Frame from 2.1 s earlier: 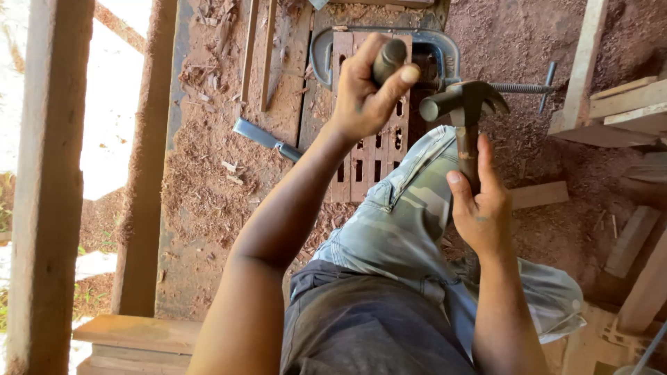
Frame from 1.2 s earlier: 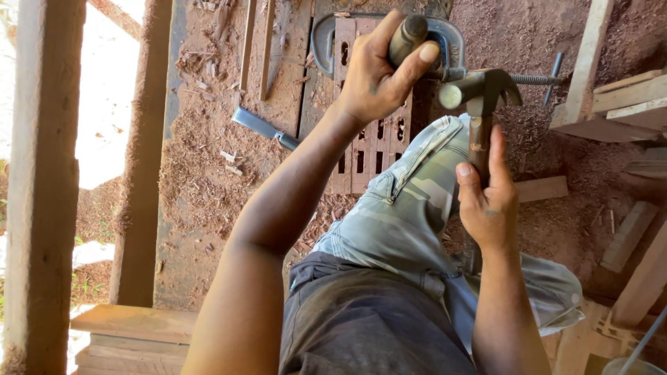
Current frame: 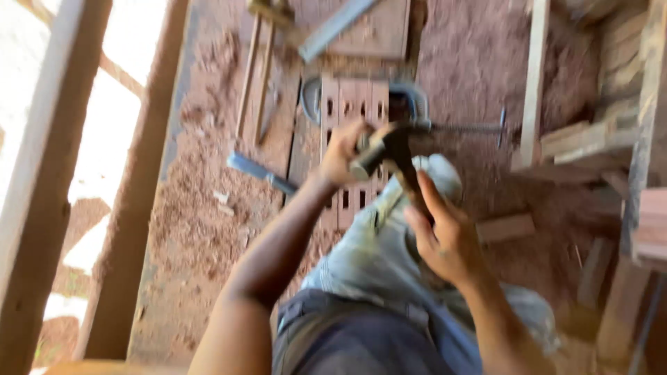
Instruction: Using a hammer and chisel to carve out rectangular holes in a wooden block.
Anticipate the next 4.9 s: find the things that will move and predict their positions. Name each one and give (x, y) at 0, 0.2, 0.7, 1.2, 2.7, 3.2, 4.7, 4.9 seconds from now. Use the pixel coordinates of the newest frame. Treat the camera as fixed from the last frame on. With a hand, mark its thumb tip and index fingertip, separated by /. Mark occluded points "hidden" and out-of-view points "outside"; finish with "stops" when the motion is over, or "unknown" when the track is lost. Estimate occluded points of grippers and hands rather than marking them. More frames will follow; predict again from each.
claw hammer: (411, 185) (446, 189) (447, 196) (448, 195) (447, 195) (470, 191) (413, 195) (421, 196)
narrow chisel with wooden handle: (360, 146) (360, 195) (366, 111) (353, 99) (339, 135) (348, 150) (344, 231) (334, 191)
left hand: (383, 151)/(376, 135) (384, 194)/(374, 190) (389, 94)/(379, 111) (366, 58)/(364, 60) (360, 137)/(360, 132) (376, 147)/(361, 150) (368, 227)/(354, 238) (356, 184)/(343, 192)
right hand: (409, 214)/(417, 178) (434, 217)/(456, 184) (433, 224)/(455, 196) (435, 219)/(459, 192) (431, 219)/(456, 193) (454, 207)/(470, 179) (409, 220)/(425, 186) (415, 218)/(431, 188)

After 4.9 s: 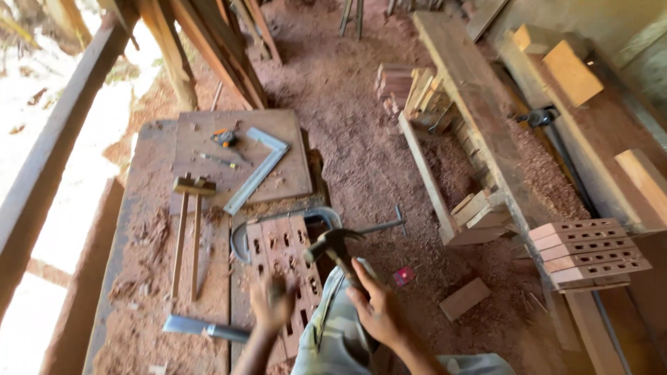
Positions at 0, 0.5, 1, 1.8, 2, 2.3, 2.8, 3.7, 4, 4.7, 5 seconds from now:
claw hammer: (349, 271) (359, 254) (348, 254) (351, 258) (350, 257) (349, 256) (349, 256) (358, 245) (323, 256) (371, 239) (371, 239)
narrow chisel with wooden handle: (277, 292) (270, 214) (251, 239) (212, 242) (157, 239) (237, 249) (247, 255) (264, 253) (279, 262) (314, 313) (310, 323)
left hand: (296, 279)/(287, 290) (267, 178)/(267, 187) (256, 242)/(255, 231) (216, 244)/(211, 247) (171, 221)/(147, 209) (255, 228)/(245, 233) (269, 249)/(268, 252) (290, 253)/(282, 259) (304, 268)/(298, 257) (339, 339)/(328, 321) (340, 336)/(332, 335)
right hand: (351, 292)/(355, 261) (357, 274)/(364, 244) (346, 273)/(350, 243) (347, 277)/(353, 245) (348, 278)/(353, 245) (349, 278)/(354, 247) (347, 277)/(354, 245) (354, 263)/(359, 229) (345, 285)/(325, 255) (369, 252)/(373, 224) (368, 254)/(371, 226)

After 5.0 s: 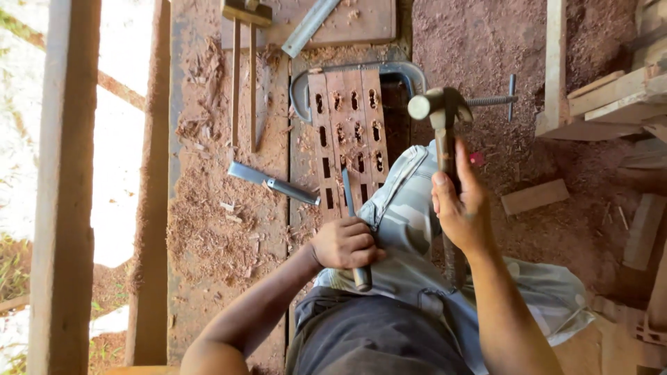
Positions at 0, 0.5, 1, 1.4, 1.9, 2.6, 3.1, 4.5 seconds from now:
claw hammer: (446, 156) (429, 156) (428, 156) (425, 159) (423, 162) (367, 195) (425, 165) (447, 152)
narrow chisel with wooden handle: (354, 234) (264, 143) (277, 152) (270, 143) (275, 135) (313, 178) (334, 203) (251, 136)
left hand: (385, 253)/(376, 250) (283, 132)/(275, 116) (298, 123)/(288, 135) (287, 119)/(285, 122) (287, 107)/(284, 115) (351, 169)/(346, 163) (358, 188)/(349, 192) (285, 128)/(269, 122)
right hand: (437, 174)/(451, 138) (421, 179)/(438, 141) (420, 180)/(436, 143) (419, 182)/(434, 145) (415, 186)/(432, 147) (376, 221)/(377, 187) (419, 186)/(437, 150) (440, 163)/(456, 126)

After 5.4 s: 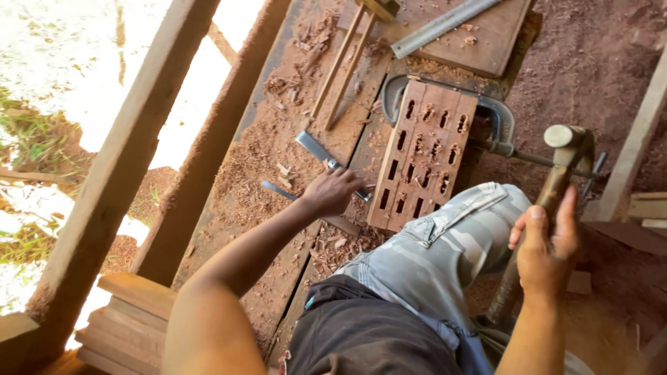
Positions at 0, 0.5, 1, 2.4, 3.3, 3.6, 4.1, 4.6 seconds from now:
claw hammer: (550, 198) (546, 199) (548, 199) (480, 203) (475, 217) (507, 212) stops
wide chisel with black metal-capped handle: (332, 166) (329, 110) (463, 143) hidden hidden (457, 151) (440, 154) (443, 157)
left hand: (350, 188)/(363, 181) (352, 112)/(327, 95) (485, 155)/(485, 119) (463, 177)/(459, 166) (448, 191)/(470, 156) (463, 161)/(455, 161) (467, 165)/(454, 164) (461, 171)/(450, 169)
right hand: (537, 211)/(565, 176) (534, 209)/(562, 183) (538, 207)/(567, 180) (473, 228)/(492, 192) (463, 237)/(479, 202) (496, 231)/(513, 202) stops

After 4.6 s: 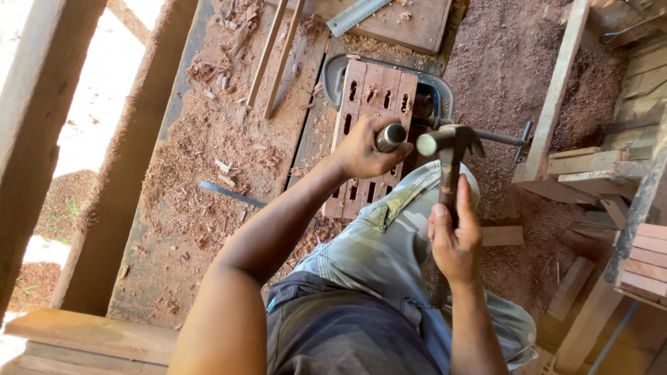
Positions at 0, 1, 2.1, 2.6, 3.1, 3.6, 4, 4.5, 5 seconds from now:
claw hammer: (449, 187) (467, 182) (466, 186) (466, 189) (465, 188) (428, 175) (437, 173) (439, 190) (449, 197)
wide chisel with black metal-capped handle: (387, 141) (391, 50) (352, 137) (360, 140) (374, 141) (374, 133) (384, 127) (369, 178) (364, 138)
left hand: (406, 150)/(396, 149) (382, 52)/(369, 11) (387, 137)/(375, 139) (389, 139)/(379, 142) (401, 145)/(386, 147) (397, 151)/(383, 147) (407, 144)/(387, 136) (393, 182)/(381, 180) (400, 147)/(384, 149)
right hand: (440, 206)/(459, 173) (458, 207)/(475, 168) (458, 208)/(474, 175) (457, 209)/(475, 174) (458, 209)/(472, 171) (432, 206)/(437, 164) (434, 200)/(446, 161) (437, 217)/(448, 181) (442, 217)/(456, 184)

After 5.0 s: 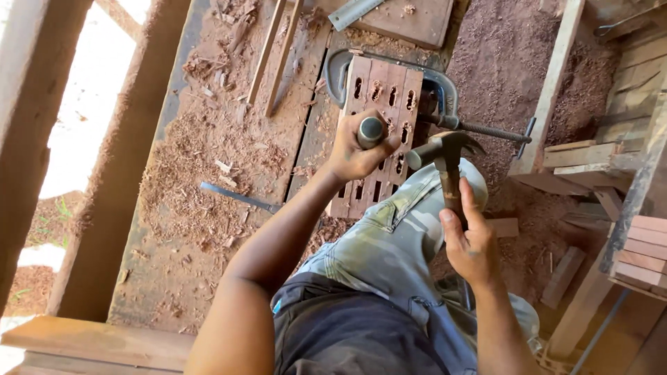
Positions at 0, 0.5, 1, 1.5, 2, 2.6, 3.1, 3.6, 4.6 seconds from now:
claw hammer: (451, 191) (593, 196) (439, 203) (453, 184) (448, 191) (450, 189) (449, 186) (447, 187) (459, 181)
narrow chisel with wooden handle: (258, 204) (258, 204) (258, 204) (258, 204) (264, 204) (272, 160) (353, 110) (396, 121) (422, 137)
wide chisel with black metal-capped handle: (369, 135) (395, 157) (392, 165) (290, 119) (287, 171) stops
left hand: (402, 142)/(385, 144) (407, 163)/(389, 160) (408, 171)/(390, 162) (301, 104)/(300, 86) (292, 215)/(295, 200) (285, 154)/(272, 137) (357, 97)/(354, 77) (406, 130)/(393, 111) (426, 163)/(432, 148)
right hand: (445, 212)/(459, 178) (560, 219)/(649, 184) (434, 230)/(447, 192) (442, 209)/(463, 177) (443, 214)/(459, 180) (439, 212)/(459, 177) (439, 211)/(457, 177) (438, 212)/(457, 180) (464, 217)/(464, 199)

